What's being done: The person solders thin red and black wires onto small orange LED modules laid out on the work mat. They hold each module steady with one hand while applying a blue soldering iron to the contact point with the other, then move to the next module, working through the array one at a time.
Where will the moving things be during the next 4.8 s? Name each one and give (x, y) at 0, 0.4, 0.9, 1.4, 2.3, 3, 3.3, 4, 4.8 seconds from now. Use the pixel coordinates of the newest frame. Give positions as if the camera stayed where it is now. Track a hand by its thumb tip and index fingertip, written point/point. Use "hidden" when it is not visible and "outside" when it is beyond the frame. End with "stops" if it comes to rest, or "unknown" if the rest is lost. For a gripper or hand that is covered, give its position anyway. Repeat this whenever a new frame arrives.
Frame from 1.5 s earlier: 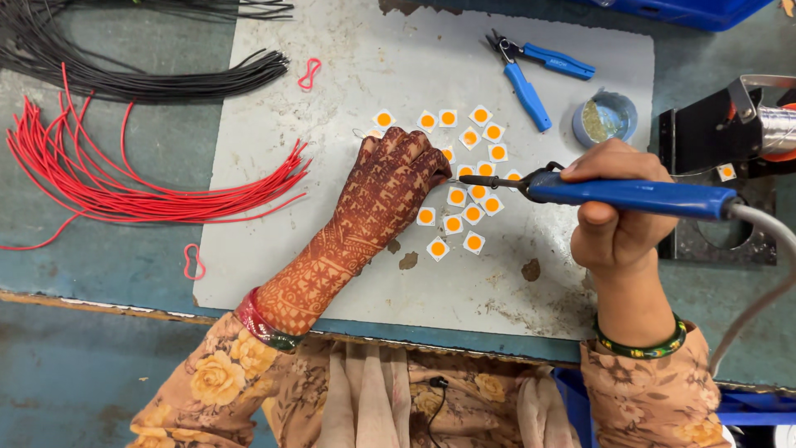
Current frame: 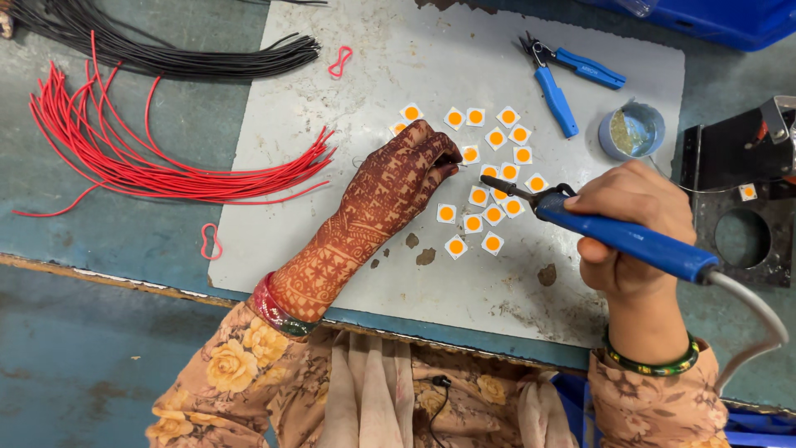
blue soldering iron: (599, 229) (586, 238) (654, 209) (655, 205) (614, 218) (634, 214) (610, 210) (596, 215) (593, 224)
short piece of solder wire: (458, 165) (454, 166) (476, 172) (495, 175) (486, 169) (466, 170) (455, 176) (454, 177) (424, 144)
left hand: (451, 169)/(452, 155) (446, 167)/(448, 153) (466, 174)/(466, 163) (482, 177)/(480, 166) (481, 168)/(467, 158) (457, 169)/(453, 156) (444, 172)/(435, 161) (443, 174)/(431, 164) (430, 150)/(423, 136)
right hand: (572, 246)/(586, 196) (565, 261)/(571, 210) (664, 243)/(680, 183) (632, 221)/(642, 175) (581, 238)/(595, 189) (625, 243)/(640, 182) (594, 237)/(607, 183) (583, 240)/(596, 183) (577, 254)/(595, 189)

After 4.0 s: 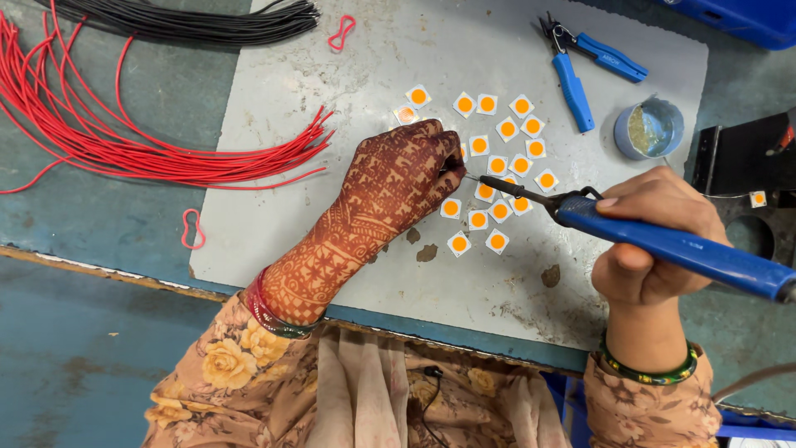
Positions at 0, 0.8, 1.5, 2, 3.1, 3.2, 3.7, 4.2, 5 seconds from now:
blue soldering iron: (634, 235) (632, 245) (648, 263) (637, 264) (630, 288) (637, 281) (652, 264) (643, 267) (702, 246)
short piece of solder wire: (469, 177) (440, 141) (480, 197) (478, 197) (479, 168) (478, 168) (492, 190) (490, 188) (508, 183)
left hand: (457, 174)/(445, 162) (447, 148)/(440, 132) (471, 194)/(466, 181) (466, 192)/(461, 181) (463, 169)/(461, 150) (465, 168)/(460, 150) (480, 189)/(474, 178) (479, 187)/(473, 177) (496, 185)/(496, 175)
right hand: (621, 264)/(633, 199) (615, 279)/(633, 205) (643, 299)/(657, 223) (625, 296)/(638, 228) (617, 320)/(628, 247) (630, 313)/(641, 235) (635, 293)/(650, 225) (624, 288)/(638, 225) (744, 291)/(744, 227)

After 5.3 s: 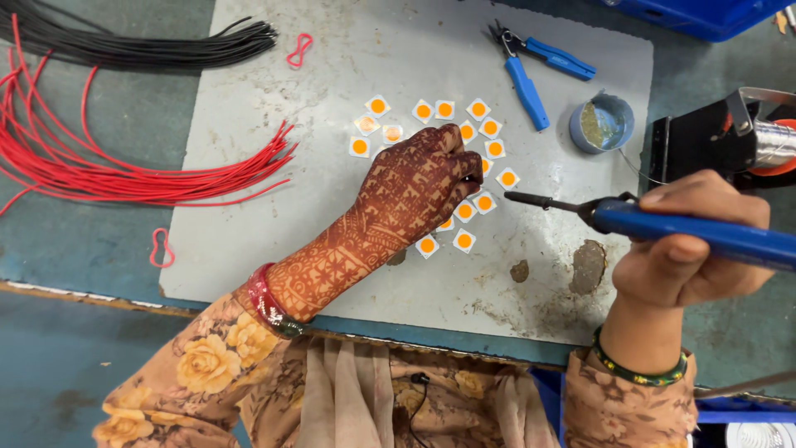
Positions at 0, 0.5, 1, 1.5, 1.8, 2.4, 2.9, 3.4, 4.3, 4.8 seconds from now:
blue soldering iron: (657, 227) (642, 234) (624, 254) (624, 249) (621, 251) (615, 255) (631, 246) (607, 243) (611, 258) (600, 253)
short piece of solder wire: (472, 184) (482, 194) (482, 190) (481, 191) (481, 190) (480, 189) (469, 189) (459, 190) (460, 197) (460, 196)
left hand: (475, 187)/(470, 179) (471, 191)/(468, 184) (469, 191)/(465, 184) (472, 190)/(467, 181) (470, 187)/(464, 180) (470, 183)/(465, 176) (448, 176)/(443, 164) (445, 186)/(442, 171) (447, 200)/(443, 186) (449, 198)/(445, 183)
right hand: (684, 255)/(686, 200) (655, 267)/(689, 209) (611, 284)/(625, 218) (617, 276)/(633, 214) (614, 277)/(633, 214) (606, 287)/(623, 221) (651, 287)/(664, 219) (605, 272)/(626, 211) (624, 295)/(631, 231) (609, 282)/(616, 225)

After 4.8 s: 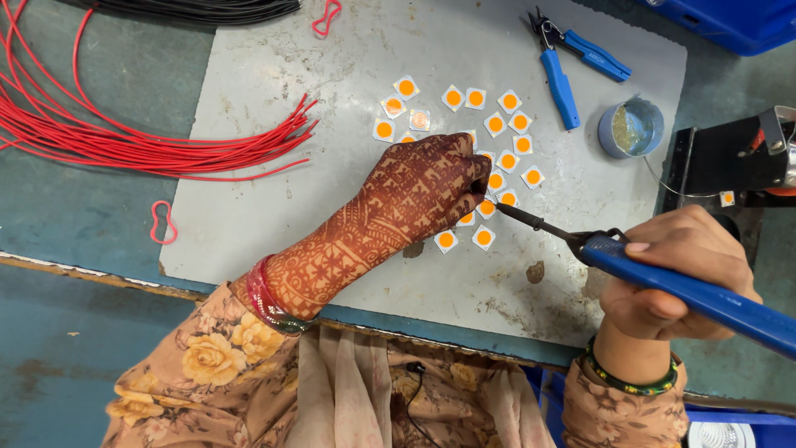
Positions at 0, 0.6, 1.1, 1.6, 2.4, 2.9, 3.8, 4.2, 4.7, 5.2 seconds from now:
blue soldering iron: (650, 274) (653, 275) (635, 277) (630, 276) (695, 228) (700, 207) (667, 198) (664, 214) (647, 216) (659, 217)
short piece of solder wire: (489, 198) (479, 198) (471, 199) (472, 199) (473, 148) (484, 147) (503, 145) (495, 147) (485, 150) (515, 151)
left hand: (477, 200)/(474, 183) (458, 179)/(456, 163) (460, 197)/(456, 181) (460, 197)/(460, 179) (464, 146)/(473, 134) (491, 142)/(491, 130) (491, 142)/(489, 128) (469, 138)/(469, 127) (472, 144)/(471, 134) (471, 124)/(474, 112)
right hand: (665, 307)/(665, 246) (673, 320)/(679, 251) (647, 318)/(652, 251) (635, 313)/(639, 248) (756, 288)/(742, 228) (727, 231)/(701, 187) (682, 221)/(684, 180) (691, 245)/(703, 202) (654, 245)/(664, 194) (689, 254)/(710, 209)

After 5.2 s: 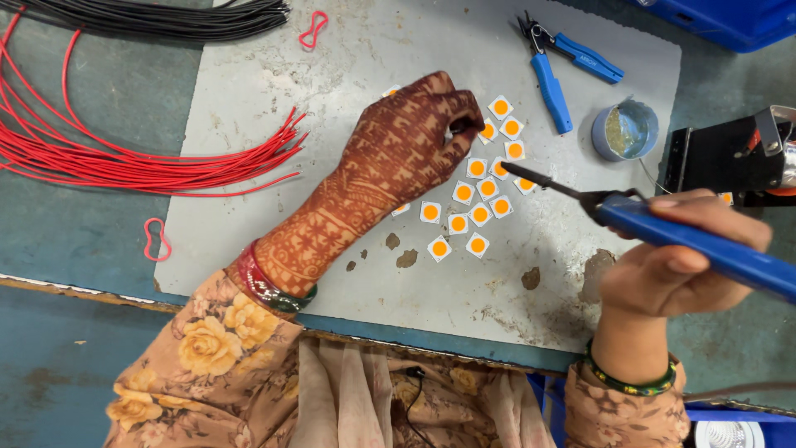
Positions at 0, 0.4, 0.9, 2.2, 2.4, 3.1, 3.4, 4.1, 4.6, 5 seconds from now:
blue soldering iron: (657, 231) (723, 221) (713, 214) (706, 231) (692, 227) (672, 228) (678, 231) (674, 232) (668, 246) (700, 222)
short piece of solder wire: (511, 162) (536, 163) (533, 179) (519, 175) (517, 175) (508, 178) (499, 147) (486, 137) (484, 129) (480, 120)
left hand: (465, 137)/(468, 124) (515, 165)/(518, 155) (520, 172)/(520, 162) (515, 164)/(518, 148) (506, 170)/(505, 158) (499, 174)/(499, 163) (500, 158)/(502, 139) (495, 144)/(498, 124) (498, 133)/(492, 117) (495, 124)/(492, 110)
right hand: (687, 271)/(709, 222) (789, 259)/(758, 208) (768, 228)/(719, 201) (747, 261)/(732, 210) (732, 257)/(726, 201) (692, 250)/(691, 199) (714, 261)/(721, 207) (701, 264)/(698, 204) (668, 271)/(673, 215) (744, 259)/(743, 204)

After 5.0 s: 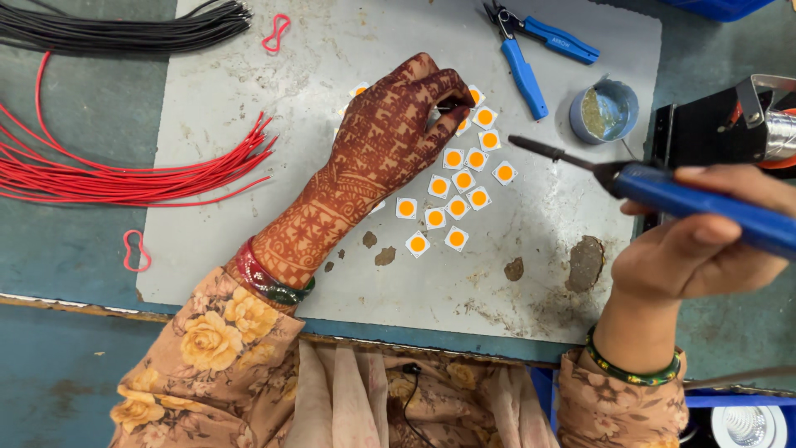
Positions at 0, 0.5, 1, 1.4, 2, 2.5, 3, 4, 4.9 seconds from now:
blue soldering iron: (669, 198) (654, 175) (651, 176) (644, 179) (652, 168) (629, 173) (626, 178) (639, 156) (646, 158)
short piece of solder wire: (448, 108) (495, 138) (495, 140) (488, 137) (479, 131) (471, 126) (473, 123) hidden hidden
left hand: (463, 112)/(459, 98) (478, 146)/(480, 127) (482, 146)/(479, 128) (481, 143)/(479, 128) (453, 119)/(451, 104) (466, 125)/(464, 111) (462, 122)/(463, 104) (480, 100)/(494, 72) (469, 89)/(466, 60)
right hand: (711, 234)/(716, 176) (689, 195)/(673, 156) (679, 198)/(665, 159) (667, 200)/(655, 161) (684, 195)/(677, 152) (644, 194)/(641, 152) (639, 196)/(640, 157) (655, 171)/(649, 139) (673, 173)/(666, 139)

